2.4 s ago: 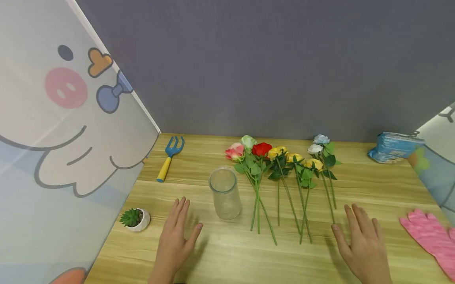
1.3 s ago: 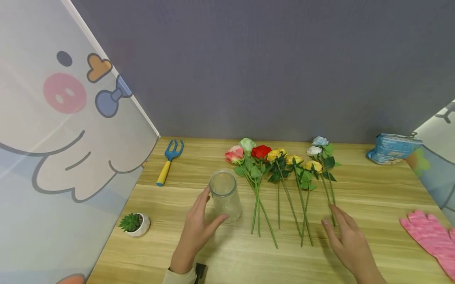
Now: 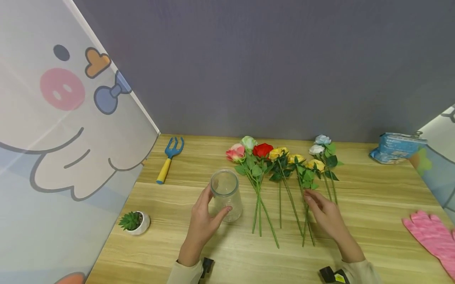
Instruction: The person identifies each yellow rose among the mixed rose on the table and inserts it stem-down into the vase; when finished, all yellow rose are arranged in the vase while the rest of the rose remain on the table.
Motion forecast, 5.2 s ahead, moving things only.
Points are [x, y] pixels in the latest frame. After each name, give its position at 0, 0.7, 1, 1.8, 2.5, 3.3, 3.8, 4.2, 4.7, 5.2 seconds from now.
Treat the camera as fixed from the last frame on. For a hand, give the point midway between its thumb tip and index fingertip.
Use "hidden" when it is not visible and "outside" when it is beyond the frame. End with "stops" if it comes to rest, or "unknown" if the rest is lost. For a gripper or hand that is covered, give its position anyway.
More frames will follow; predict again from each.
yellow rose with dark leaves: [287, 185] [287, 185] [287, 185] [286, 186] [294, 175] [303, 168] [305, 167] [308, 164] [314, 162] [322, 161]
right hand: [309, 196] [298, 187] [293, 187] [291, 190] [300, 183] [304, 177] [305, 175] [308, 173] [313, 171] [319, 169]

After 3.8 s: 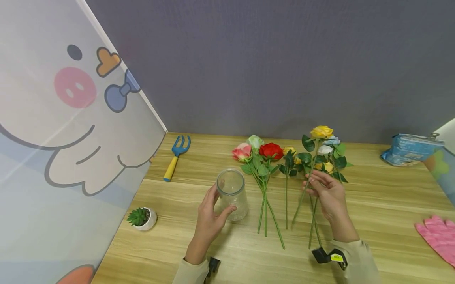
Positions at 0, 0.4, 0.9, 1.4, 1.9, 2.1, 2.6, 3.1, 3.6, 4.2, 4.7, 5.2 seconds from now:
yellow rose with dark leaves: [312, 167] [316, 164] [321, 163] [331, 162] [339, 162] [341, 162] [347, 163] [350, 165] [350, 166] [347, 159] [341, 156] [334, 152]
right hand: [313, 176] [315, 174] [320, 172] [327, 170] [330, 171] [332, 171] [334, 172] [335, 173] [333, 173] [328, 170] [322, 165] [315, 162]

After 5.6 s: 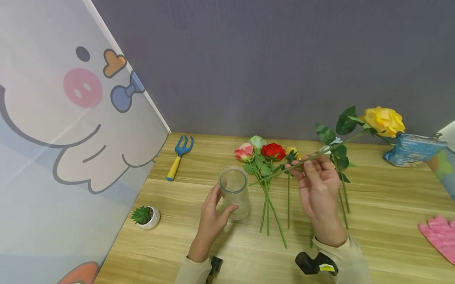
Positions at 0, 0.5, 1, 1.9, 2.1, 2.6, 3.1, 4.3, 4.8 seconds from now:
yellow rose with dark leaves: [330, 148] [324, 147] [319, 144] [302, 143] [296, 144] [285, 144] [273, 145] [254, 146] [251, 148]
right hand: [311, 159] [304, 158] [299, 155] [284, 155] [279, 156] [269, 157] [260, 160] [247, 161] [244, 162]

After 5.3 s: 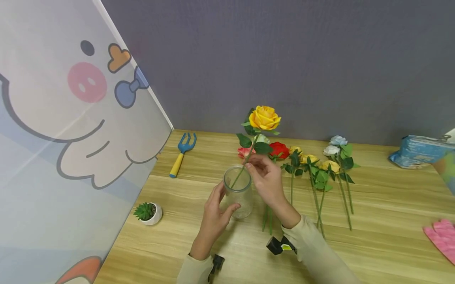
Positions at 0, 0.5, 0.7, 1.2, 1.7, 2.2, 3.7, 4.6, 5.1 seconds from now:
yellow rose with dark leaves: [252, 148] [235, 175] stops
right hand: [246, 163] [256, 175] [268, 178] [317, 172] [346, 171] [351, 182] [334, 195] [329, 198] [330, 197]

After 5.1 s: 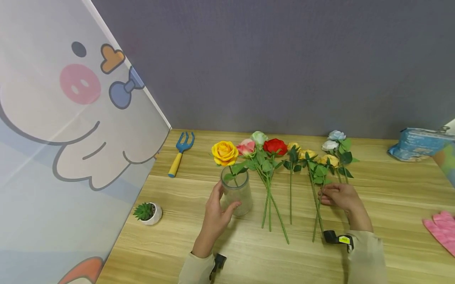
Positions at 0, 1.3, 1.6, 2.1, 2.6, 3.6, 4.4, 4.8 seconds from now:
yellow rose with light leaves: [321, 195] [330, 186] [331, 186] [333, 181] [338, 177] [348, 170] [358, 165] [362, 165]
right hand: [329, 192] [338, 184] [339, 183] [340, 179] [342, 176] [350, 172] [357, 169] [359, 168]

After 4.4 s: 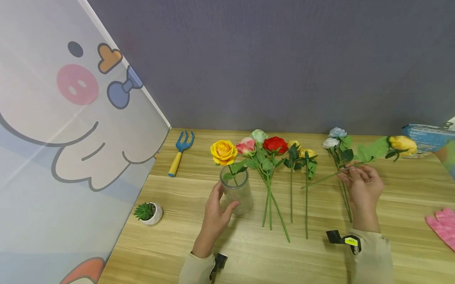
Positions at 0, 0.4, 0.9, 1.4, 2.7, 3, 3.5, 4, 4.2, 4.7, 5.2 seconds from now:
yellow rose with light leaves: [359, 163] [363, 163] [367, 162] [370, 162] [382, 157] [381, 156] [387, 160] [389, 163] [387, 163] [379, 166] [363, 167]
right hand: [358, 167] [360, 166] [367, 165] [369, 164] [374, 159] [373, 159] [376, 160] [376, 162] [374, 162] [363, 165] [338, 169]

